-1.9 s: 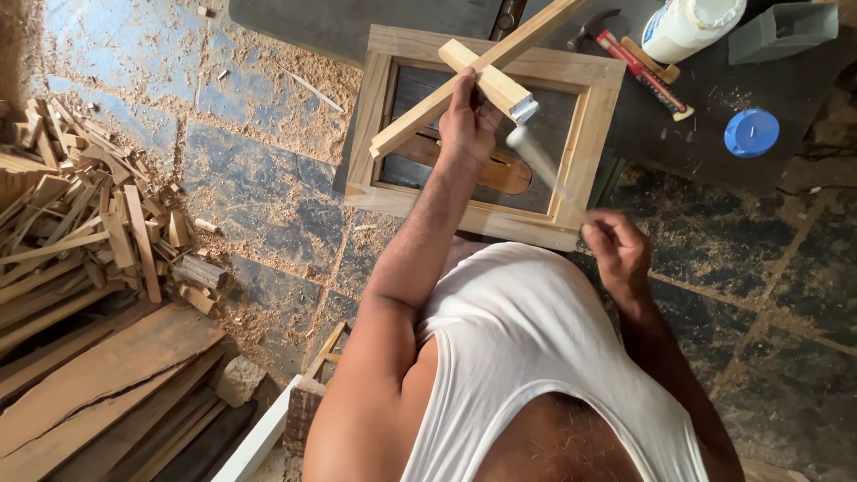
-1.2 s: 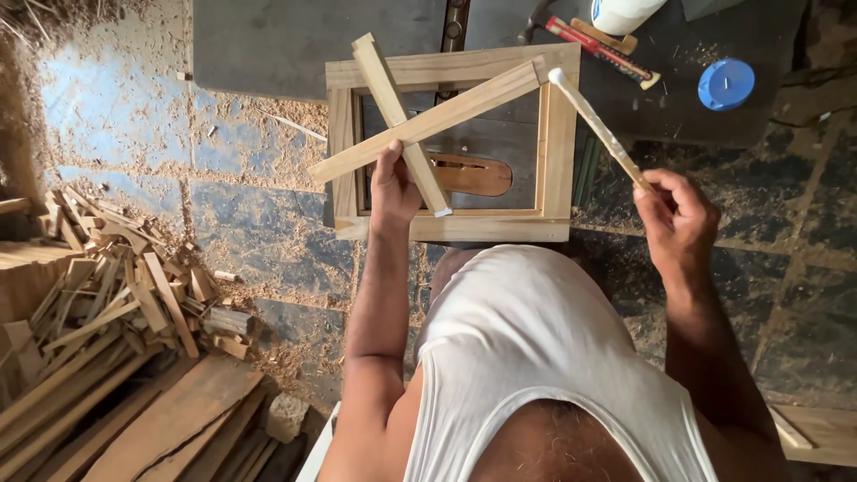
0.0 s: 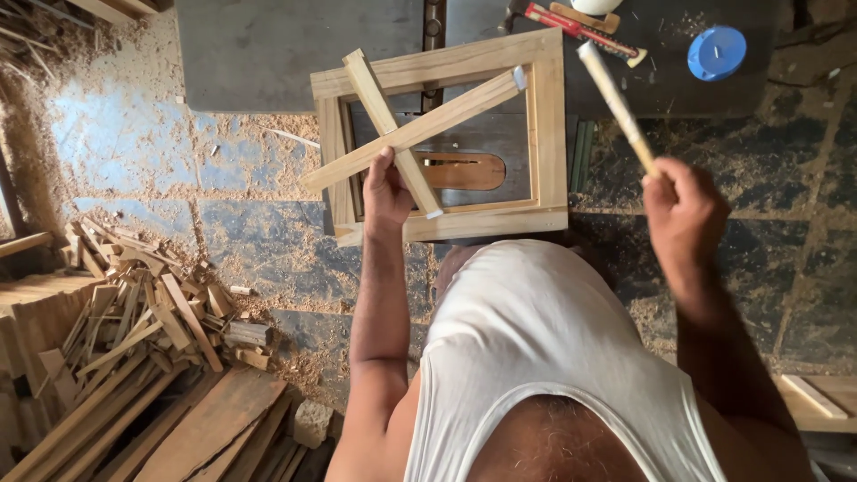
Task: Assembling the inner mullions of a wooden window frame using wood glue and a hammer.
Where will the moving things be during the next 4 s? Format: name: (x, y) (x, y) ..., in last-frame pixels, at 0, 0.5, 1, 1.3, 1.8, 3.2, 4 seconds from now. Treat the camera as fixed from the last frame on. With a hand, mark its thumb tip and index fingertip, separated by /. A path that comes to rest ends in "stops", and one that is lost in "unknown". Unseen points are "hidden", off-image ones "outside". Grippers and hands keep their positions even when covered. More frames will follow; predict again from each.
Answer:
cross-shaped wooden mullion assembly: (394, 142) (400, 160) (404, 154) (395, 143) (406, 128) stops
thin wooden glue stick: (620, 111) (665, 20) outside (700, 6) (590, 104) (590, 125) (572, 104)
left hand: (385, 149)/(396, 146) (386, 163)/(399, 160) (392, 160)/(398, 156) (388, 146)/(392, 139) (393, 132)/(397, 136) (388, 135)/(393, 134) (388, 132)/(403, 129)

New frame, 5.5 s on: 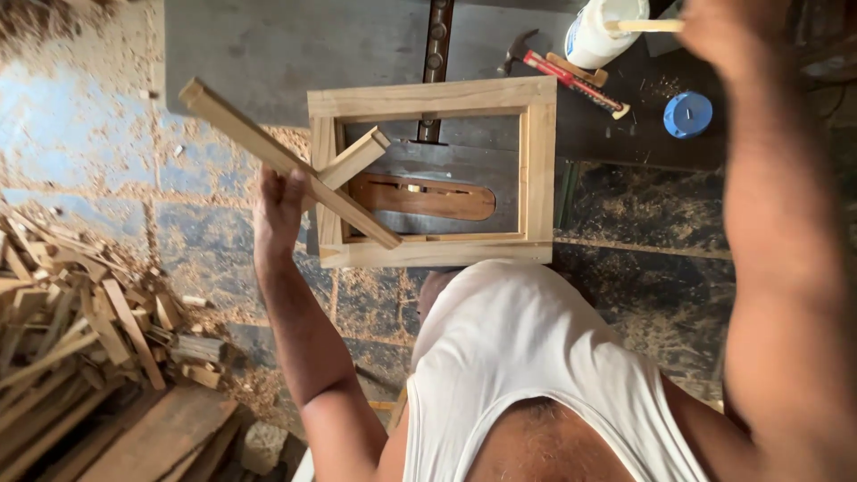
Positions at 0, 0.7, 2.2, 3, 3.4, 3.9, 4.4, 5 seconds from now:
cross-shaped wooden mullion assembly: (316, 186) (375, 153) (370, 156) (371, 157) (363, 156) (375, 161) (373, 158) (372, 152)
thin wooden glue stick: (653, 25) (563, 143) (499, 150) (487, 150) (495, 167) (500, 148) (497, 158) (510, 149)
left hand: (299, 169)/(297, 155) (360, 119)/(360, 128) (355, 122)/(346, 123) (359, 120)/(345, 117) (349, 119)/(345, 126) (351, 131)/(365, 133) (351, 127)/(361, 130) (348, 125)/(359, 127)
right hand: (714, 8)/(708, 10) (604, 190)/(596, 185) (540, 194)/(542, 183) (532, 199)/(533, 185) (540, 211)/(542, 201) (535, 206)/(539, 192) (535, 214)/(540, 199) (550, 205)/(554, 194)

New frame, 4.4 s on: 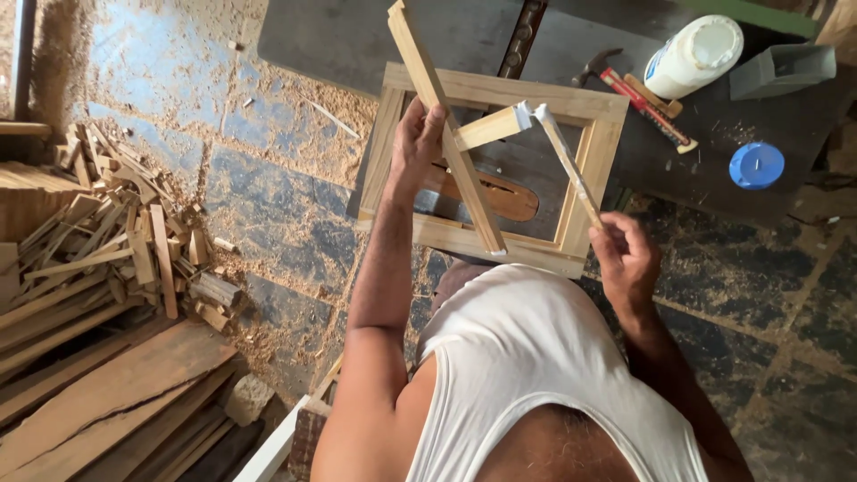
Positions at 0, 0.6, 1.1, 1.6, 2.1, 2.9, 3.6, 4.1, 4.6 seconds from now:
cross-shaped wooden mullion assembly: (450, 139) (448, 135) (426, 166) (420, 186) (446, 165) (450, 159) (449, 159) (452, 161) (462, 165)
thin wooden glue stick: (570, 167) (591, 161) (783, 81) (777, 74) (724, 147) (628, 156) (619, 152) (635, 164) (631, 164)
left hand: (439, 104)/(445, 110) (434, 103)/(442, 108) (437, 134)/(422, 128) (445, 151)/(428, 149) (487, 159)/(478, 115) (508, 163)/(495, 115) (507, 162)/(494, 116) (502, 167)/(493, 119) (502, 172)/(496, 123)
right hand: (595, 231)/(604, 217) (613, 225)/(619, 215) (828, 100)/(827, 101) (822, 83)/(816, 89) (757, 205)/(748, 203) (660, 209)/(672, 198) (651, 208)/(663, 201) (652, 231)/(667, 221) (642, 230)/(649, 219)

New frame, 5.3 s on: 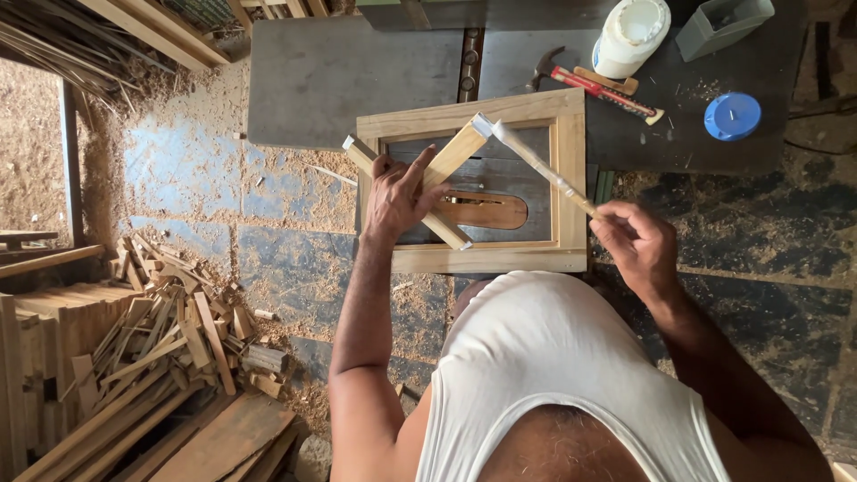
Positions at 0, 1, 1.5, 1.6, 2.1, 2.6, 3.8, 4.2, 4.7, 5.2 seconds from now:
cross-shaped wooden mullion assembly: (411, 193) (399, 189) (419, 167) (425, 165) (449, 178) (476, 188) (465, 171) (477, 159) (494, 176) (492, 165)
thin wooden glue stick: (546, 171) (687, 58) (670, 63) (670, 63) (670, 63) hidden hidden hidden hidden hidden
left hand: (449, 185)/(431, 145) (416, 158)/(388, 133) (371, 135)/(399, 107) (376, 140)/(407, 111) (396, 176)/(421, 162) (443, 195)/(458, 198) (439, 157)/(449, 165) (488, 188)/(492, 182) (476, 189)/(477, 176) (467, 179)/(471, 155)
right hand: (595, 223)/(599, 212) (716, 56)/(731, 46) (525, 201)/(520, 189) (495, 215)/(482, 197) (494, 216)/(499, 191) (524, 208)/(527, 180) (502, 218)/(515, 203) (485, 208)/(507, 205) (532, 178)/(517, 154) (524, 174)/(514, 156)

